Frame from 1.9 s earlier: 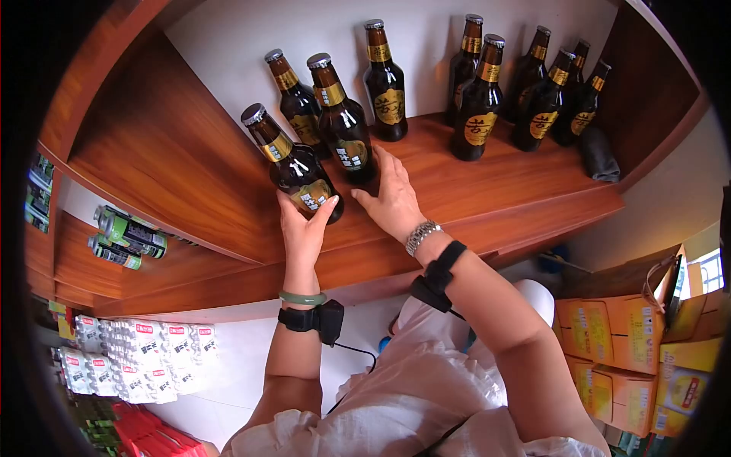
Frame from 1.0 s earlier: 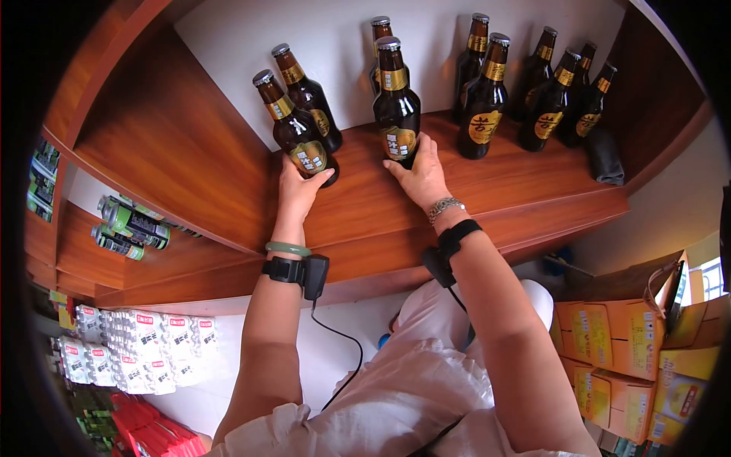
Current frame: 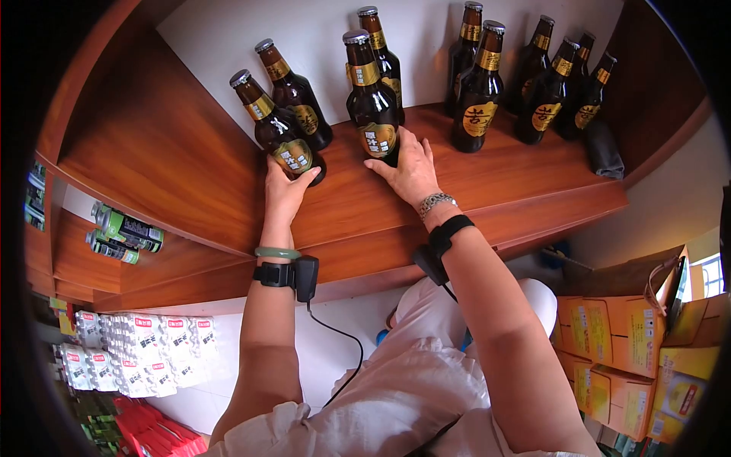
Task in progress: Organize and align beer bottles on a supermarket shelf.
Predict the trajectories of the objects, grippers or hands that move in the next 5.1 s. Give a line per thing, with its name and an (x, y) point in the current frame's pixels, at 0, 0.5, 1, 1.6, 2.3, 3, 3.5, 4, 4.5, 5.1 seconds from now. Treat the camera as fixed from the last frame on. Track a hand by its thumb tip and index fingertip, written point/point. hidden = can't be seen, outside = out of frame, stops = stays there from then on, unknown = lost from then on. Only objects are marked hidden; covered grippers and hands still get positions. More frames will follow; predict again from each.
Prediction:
left hand: (313, 169)/(288, 148) (313, 177)/(287, 153) (322, 204)/(304, 180) (334, 203)/(331, 192) (355, 208)/(354, 199) (365, 208)/(363, 200) (364, 207)/(363, 200) (365, 208)/(363, 201) (364, 207)/(362, 202) (368, 215)/(368, 207)
right hand: (368, 165)/(395, 129) (370, 166)/(401, 124) (402, 193)/(416, 164) (443, 206)/(442, 183) (654, 182)/(620, 224) unknown

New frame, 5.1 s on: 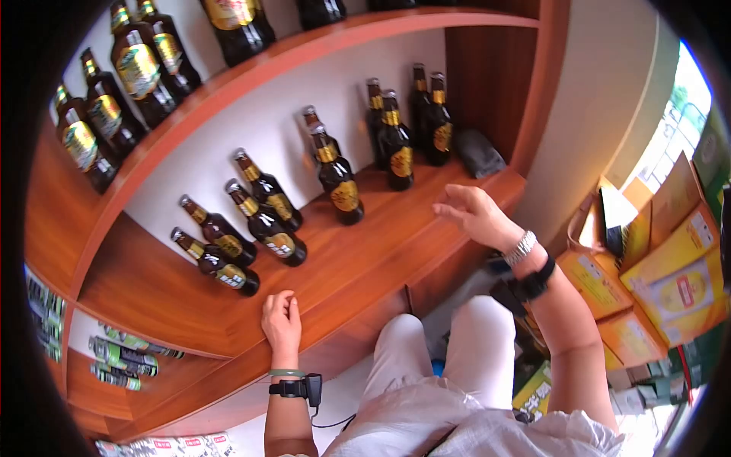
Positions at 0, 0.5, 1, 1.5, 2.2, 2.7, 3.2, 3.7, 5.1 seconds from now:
brown beer bottle with yellow label: (396, 146) (396, 146) (396, 146) (396, 146) (396, 144) (396, 145) (396, 148) (381, 168) (382, 169)
brown beer bottle with yellow label: (377, 121) (377, 121) (377, 121) (377, 121) (377, 121) (377, 121) (377, 121) (377, 121) (406, 139)
left hand: (294, 301)/(292, 296) (323, 308)/(316, 280) (318, 305)/(317, 280) stops
right hand: (436, 210)/(442, 207) (440, 164)/(460, 146) (427, 156)/(449, 139) (427, 158)/(451, 137) (389, 181)/(412, 156) (388, 179)/(411, 154) (386, 175)/(410, 154) (385, 204)/(392, 173) (392, 117)/(401, 106)

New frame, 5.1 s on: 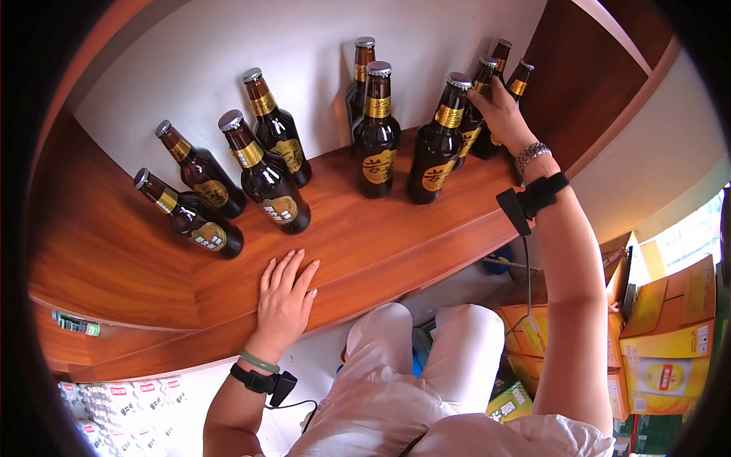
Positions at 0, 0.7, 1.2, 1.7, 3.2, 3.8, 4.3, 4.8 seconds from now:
brown beer bottle with yellow label: (437, 146) (437, 146) (437, 146) (437, 146) (429, 90) (453, 81) stops
brown beer bottle with yellow label: (468, 119) (475, 129) (476, 138) (471, 136) (471, 136) (479, 136) (457, 125) (462, 124)
left hand: (310, 292)/(314, 260) (313, 292)/(315, 263) (315, 293)/(317, 263) (413, 234)/(386, 184) (433, 129)/(416, 118) (485, 161)/(464, 132) (462, 163)/(438, 134) (456, 164)/(430, 131)
right hand: (467, 89)/(477, 81) (458, 139)/(494, 114) (479, 157)/(512, 139) (453, 211)/(472, 189) (466, 202)/(469, 192) (469, 201)/(471, 193) stops

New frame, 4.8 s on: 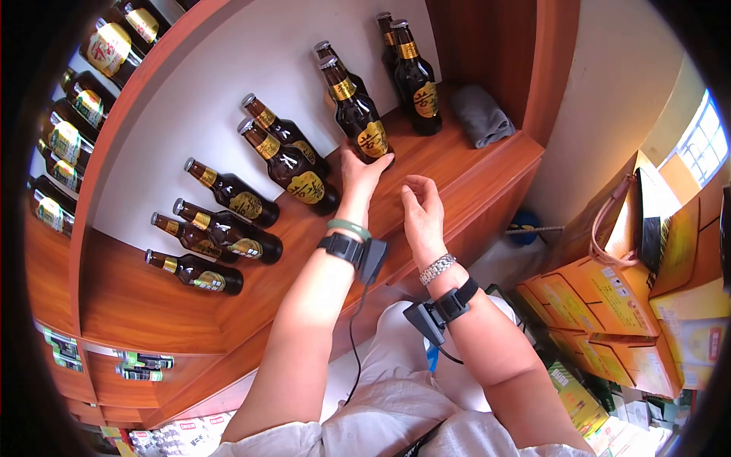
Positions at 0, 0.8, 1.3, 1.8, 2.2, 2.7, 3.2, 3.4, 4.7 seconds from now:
brown beer bottle with yellow label: (360, 119) (407, 128) stops
brown beer bottle with yellow label: (417, 83) (415, 79) (427, 74) (437, 59) (441, 63) stops
brown beer bottle with yellow label: (391, 55) (391, 55) (391, 55) (391, 55) (391, 55) (401, 64) (421, 82) (429, 88) (459, 88)
left hand: (390, 154)/(357, 134) (438, 96)/(401, 80) (448, 89)/(412, 74) (459, 77)/(423, 69) (445, 85)/(417, 70) (400, 33)/(379, 34) (411, 41)/(397, 43) (415, 49)/(406, 48) (430, 18)/(432, 10)
right hand: (404, 186)/(408, 179) (464, 171)/(461, 163) (511, 188)/(504, 176) (511, 203)/(501, 188) (500, 199)/(489, 186) (485, 198)/(479, 191) (477, 194)/(470, 188) (476, 194)/(467, 187) (468, 196)/(461, 191)

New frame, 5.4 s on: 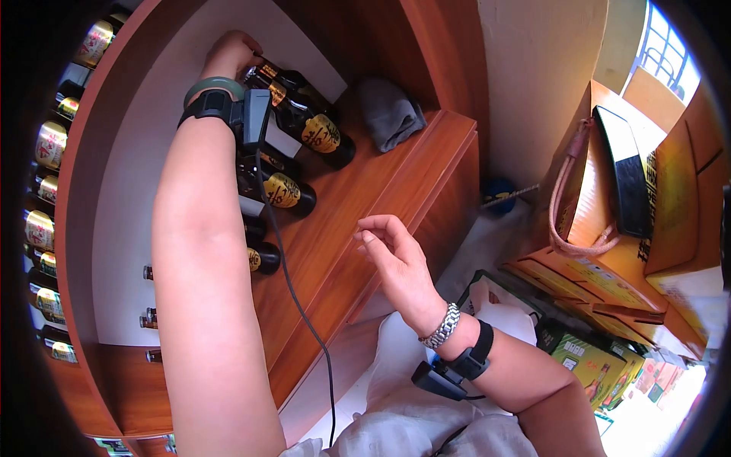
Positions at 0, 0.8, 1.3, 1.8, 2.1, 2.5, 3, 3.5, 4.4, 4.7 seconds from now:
brown beer bottle with yellow label: (299, 89) (296, 88) (275, 107) stops
left hand: (255, 61)/(257, 51) (261, 43)/(264, 36) (282, 70)/(264, 75) (285, 64)/(270, 69) (282, 61)/(265, 65) (282, 57)/(269, 64) (282, 57)/(270, 62) (245, 91)/(219, 75) (278, 360)/(264, 347) (274, 361)/(261, 350)
right hand: (366, 234)/(362, 226) (363, 231)/(360, 224) (365, 234)/(362, 227) (361, 232)/(358, 225) (362, 233)/(359, 227) (359, 235)/(356, 229) (357, 235)/(355, 230) (360, 233)/(358, 231) (291, 300)/(297, 292) (276, 306)/(274, 294)

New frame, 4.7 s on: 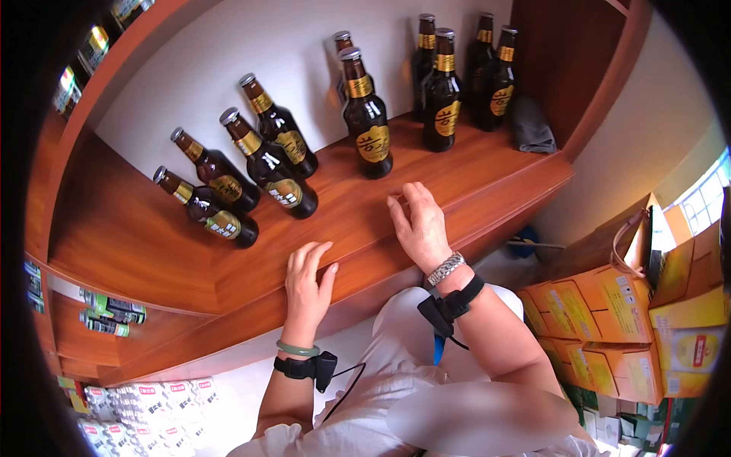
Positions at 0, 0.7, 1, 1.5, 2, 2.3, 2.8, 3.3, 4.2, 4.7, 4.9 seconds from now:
brown beer bottle with white-lettered gold label: (273, 171) (273, 171) (273, 171) (272, 168) (280, 166) (283, 159) stops
left hand: (334, 265)/(329, 244) (335, 267)/(329, 244) (283, 227)/(246, 203) (308, 201)/(289, 178) (316, 202)/(298, 175) (315, 195)/(294, 169) (309, 214)/(277, 184) (248, 229)/(222, 215) (251, 228)/(224, 219) (246, 226)/(224, 215) (246, 225)/(225, 213)
right hand: (392, 204)/(396, 193) (373, 198)/(374, 173) (378, 221)/(377, 196) (370, 252)/(360, 227) (371, 254)/(360, 229) unknown

